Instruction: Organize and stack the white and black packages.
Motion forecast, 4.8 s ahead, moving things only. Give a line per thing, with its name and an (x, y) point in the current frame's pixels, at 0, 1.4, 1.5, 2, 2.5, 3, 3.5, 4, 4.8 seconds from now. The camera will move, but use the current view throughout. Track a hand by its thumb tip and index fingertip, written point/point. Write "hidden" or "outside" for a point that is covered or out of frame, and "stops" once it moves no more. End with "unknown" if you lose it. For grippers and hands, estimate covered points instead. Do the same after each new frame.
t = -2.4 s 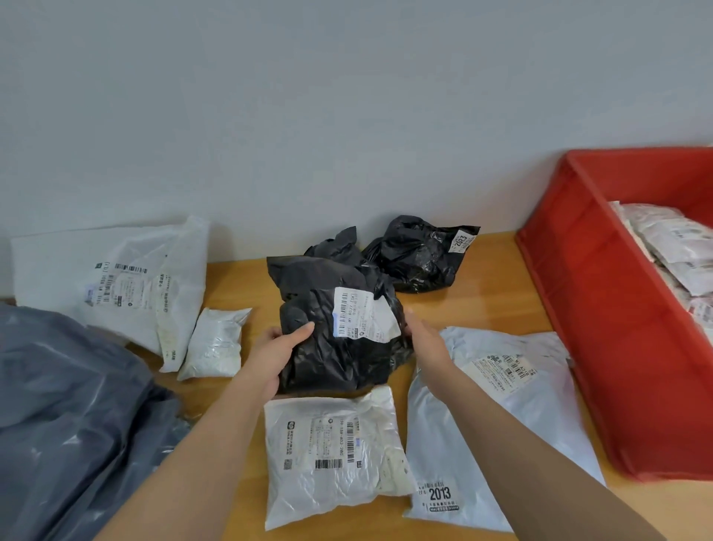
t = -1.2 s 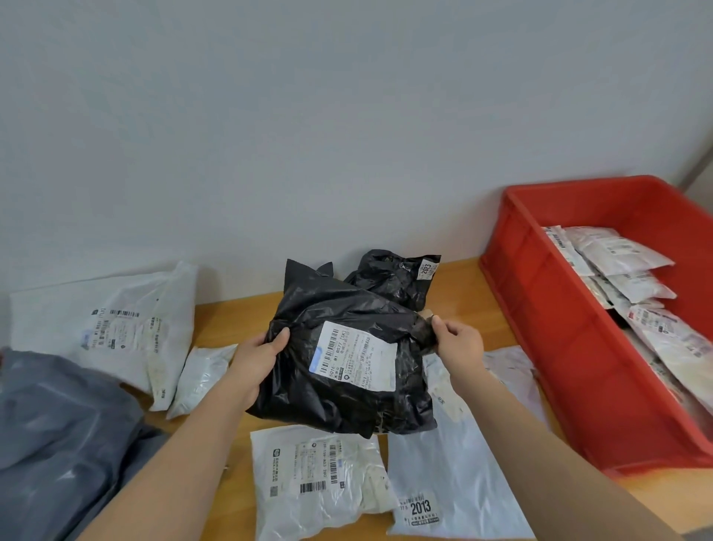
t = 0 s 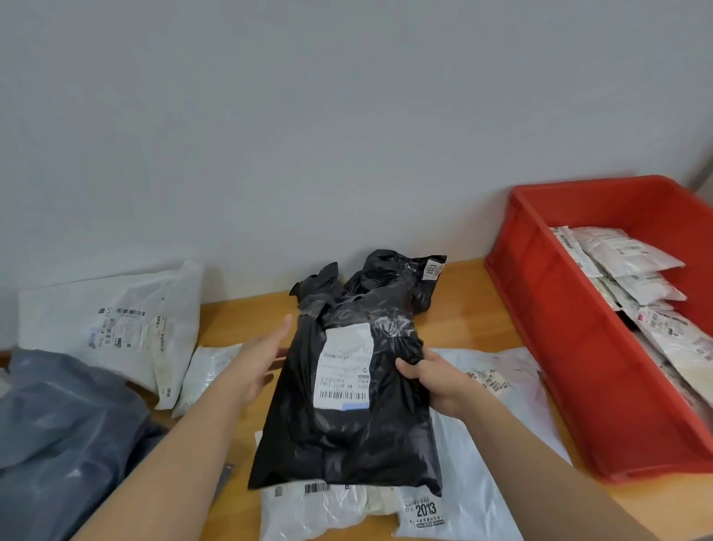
large black mailer with white label: (348, 390) (347, 408) (349, 413) (351, 402) (347, 408) (348, 410) (346, 411) (375, 397) (464, 440)
large bluish-white mailer: (485, 441) (485, 441) (485, 441) (485, 441) (485, 441) (485, 441) (485, 441) (485, 441) (541, 382)
left hand: (295, 319)/(296, 337) (294, 320)/(299, 327) (289, 321)/(295, 323) (344, 410)/(344, 372) (344, 414)/(335, 366) (329, 396)/(315, 364) (306, 387)/(282, 376) (332, 349)/(337, 372) (435, 387)/(421, 415)
right hand: (394, 363)/(391, 352) (415, 327)/(409, 322) (415, 324)/(407, 322) (354, 390)/(366, 360) (359, 384)/(367, 352) (350, 402)/(371, 352) (362, 399)/(389, 363) (415, 385)/(429, 356) (512, 408)/(548, 424)

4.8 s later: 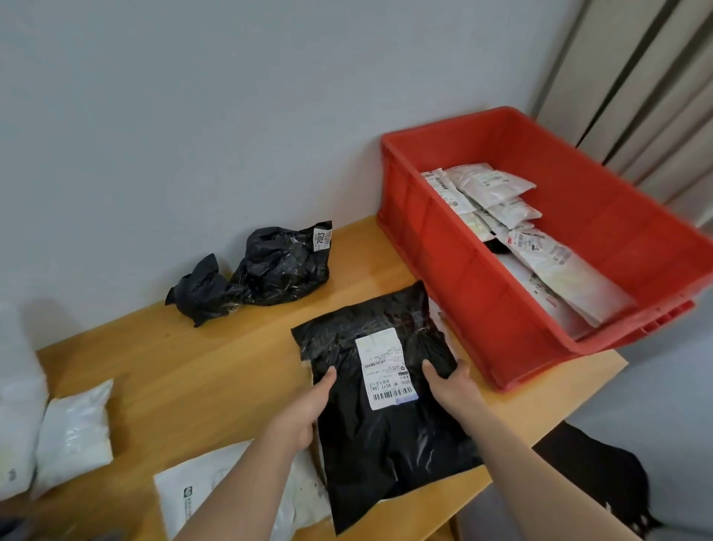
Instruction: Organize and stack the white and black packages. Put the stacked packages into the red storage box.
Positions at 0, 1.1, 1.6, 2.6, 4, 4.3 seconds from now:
large black mailer with white label: (384, 399) (374, 355) stops
medium white mailer with barcodes: (239, 491) (251, 521) (255, 524) (346, 265) (534, 295) (541, 299)
left hand: (341, 361)/(338, 390) (261, 453)/(253, 456) (276, 460)/(275, 460) (285, 221)/(289, 234) (494, 211)/(500, 205) (475, 202)/(487, 196)
right hand: (417, 357)/(453, 359) (353, 418)/(337, 356) (343, 382)/(336, 343) (373, 243)/(370, 248) (535, 300)/(518, 278) (529, 272)/(519, 258)

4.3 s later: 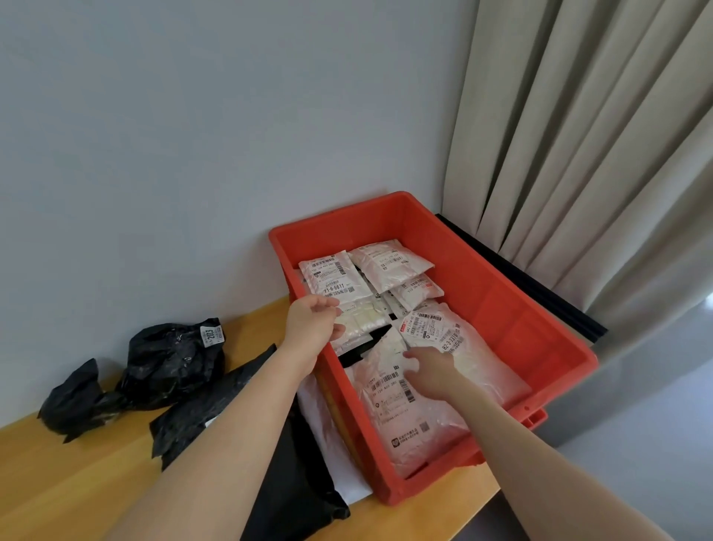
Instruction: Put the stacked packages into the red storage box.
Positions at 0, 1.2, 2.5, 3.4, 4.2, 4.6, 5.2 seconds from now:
large black mailer with white label: (262, 452) (247, 470) (181, 417) (356, 293) (415, 359) (422, 360) (417, 371)
large bluish-white mailer: (332, 441) (298, 383) (233, 317) (430, 226) (458, 297) (462, 303) (468, 322)
left hand: (328, 310)/(337, 304) (193, 471)/(183, 469) (108, 442)/(126, 431) (310, 283)/(316, 278) unknown
right hand: (404, 370)/(403, 350) (277, 448)/(303, 405) (232, 385)/(253, 366) (419, 267)/(441, 239) (464, 332)/(472, 315) (444, 349)/(468, 314) (406, 355)/(431, 311)

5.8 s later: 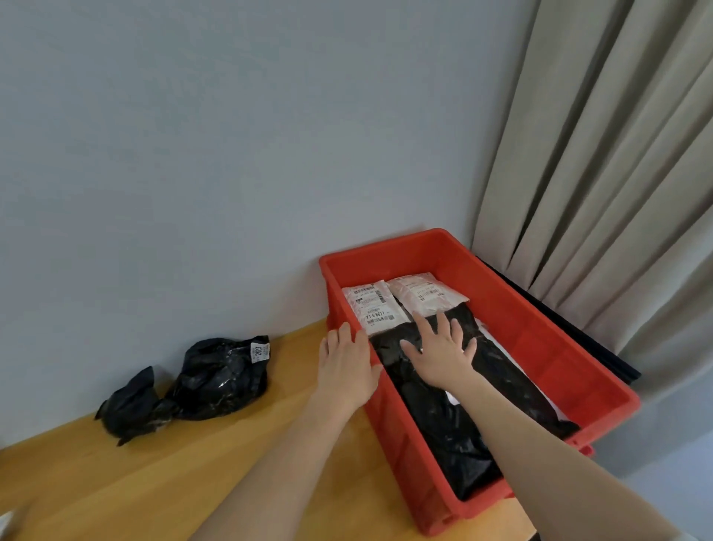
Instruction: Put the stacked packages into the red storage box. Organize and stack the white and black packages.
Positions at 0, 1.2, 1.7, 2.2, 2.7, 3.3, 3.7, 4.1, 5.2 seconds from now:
small white packet: outside outside outside outside (55, 526) (131, 524) outside (138, 537) (155, 519)
left hand: (380, 358)/(363, 327) (77, 525)/(59, 495) outside outside outside/(44, 521) outside/(127, 505) outside/(126, 501) outside/(116, 505) outside
right hand: (403, 336)/(416, 308) (168, 493)/(187, 450) (175, 509)/(191, 475) (192, 498)/(205, 469) (187, 516)/(199, 487) outside/(141, 515) outside/(136, 508) (158, 534)/(149, 503) (218, 520)/(194, 518)

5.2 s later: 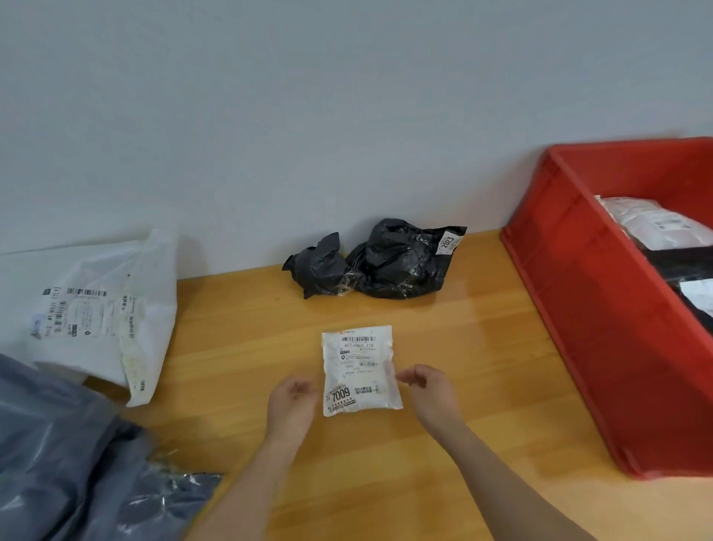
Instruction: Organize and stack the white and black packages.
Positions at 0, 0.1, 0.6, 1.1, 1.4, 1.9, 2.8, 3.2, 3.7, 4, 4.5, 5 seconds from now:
small black packet with white labels: (319, 268) (319, 268) (319, 268) (319, 268) (319, 268) (319, 268) (369, 295) (381, 337) (412, 363) (417, 373) (406, 364) (399, 363)
left hand: (315, 392)/(319, 383) (324, 396)/(331, 372) (349, 382)/(352, 350) (345, 374)/(346, 343) (343, 378)/(343, 347) (337, 328)/(343, 299) (367, 287)/(358, 296) (335, 292)/(357, 323) (417, 360)/(402, 355) (414, 377)/(403, 366) (388, 339)/(384, 341) (368, 334)/(367, 338)
right hand: (418, 391)/(396, 381) (409, 396)/(384, 385) (383, 377)/(368, 360) (373, 368)/(370, 353) (376, 378)/(373, 353) (398, 363)/(384, 352) (412, 326)/(415, 316) (406, 318)/(395, 318) (436, 350)/(428, 362) (452, 354)/(445, 371) (449, 344)/(431, 365) (438, 356)/(443, 369)

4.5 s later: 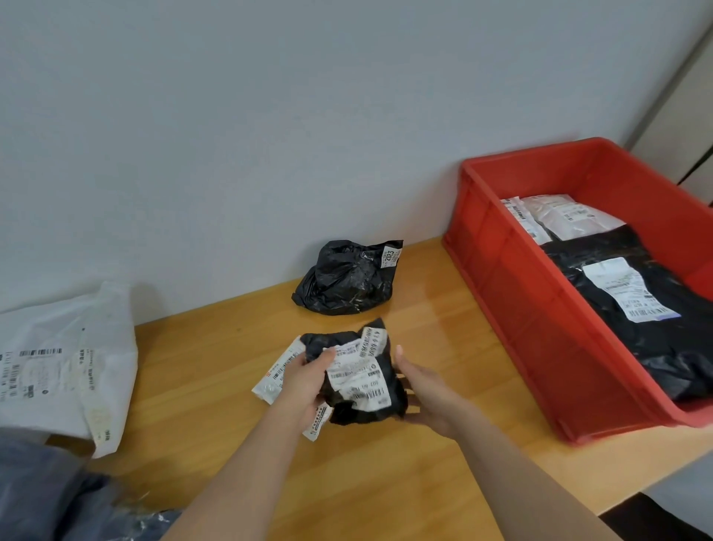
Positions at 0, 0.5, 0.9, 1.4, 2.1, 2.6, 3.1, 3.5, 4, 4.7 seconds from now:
small black packet with white labels: (356, 374) (349, 374) (361, 357) (351, 378) (361, 389) (387, 443) (392, 450) (390, 449) (389, 450) (396, 460)
left hand: (336, 352)/(335, 355) (317, 351)/(316, 355) (333, 361)/(325, 359) (312, 374)/(314, 372) (319, 381)/(316, 380) (356, 410)/(380, 392) (374, 406)/(376, 394) (370, 430)/(379, 393) (374, 463)/(381, 399) (360, 498)/(379, 408)
right hand: (389, 349)/(378, 371) (381, 362)/(389, 373) (376, 374)/(376, 377) (404, 385)/(404, 382) (408, 371)/(406, 371) (425, 401)/(404, 395) (400, 403)/(398, 401) (390, 423)/(395, 404) (384, 455)/(389, 403) (419, 506)/(397, 410)

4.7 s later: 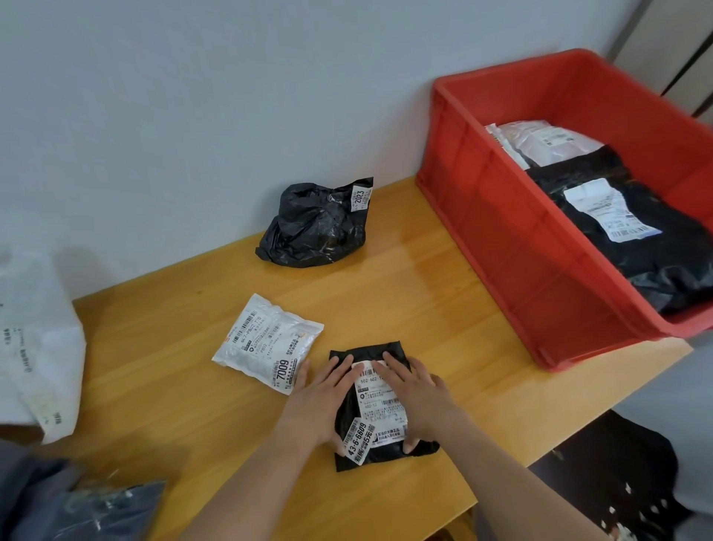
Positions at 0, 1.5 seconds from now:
small black packet with white labels: (380, 406) (333, 346)
left hand: (346, 447)/(360, 357) (285, 340)/(281, 338)
right hand: (406, 446)/(378, 357) (398, 323)/(381, 321)

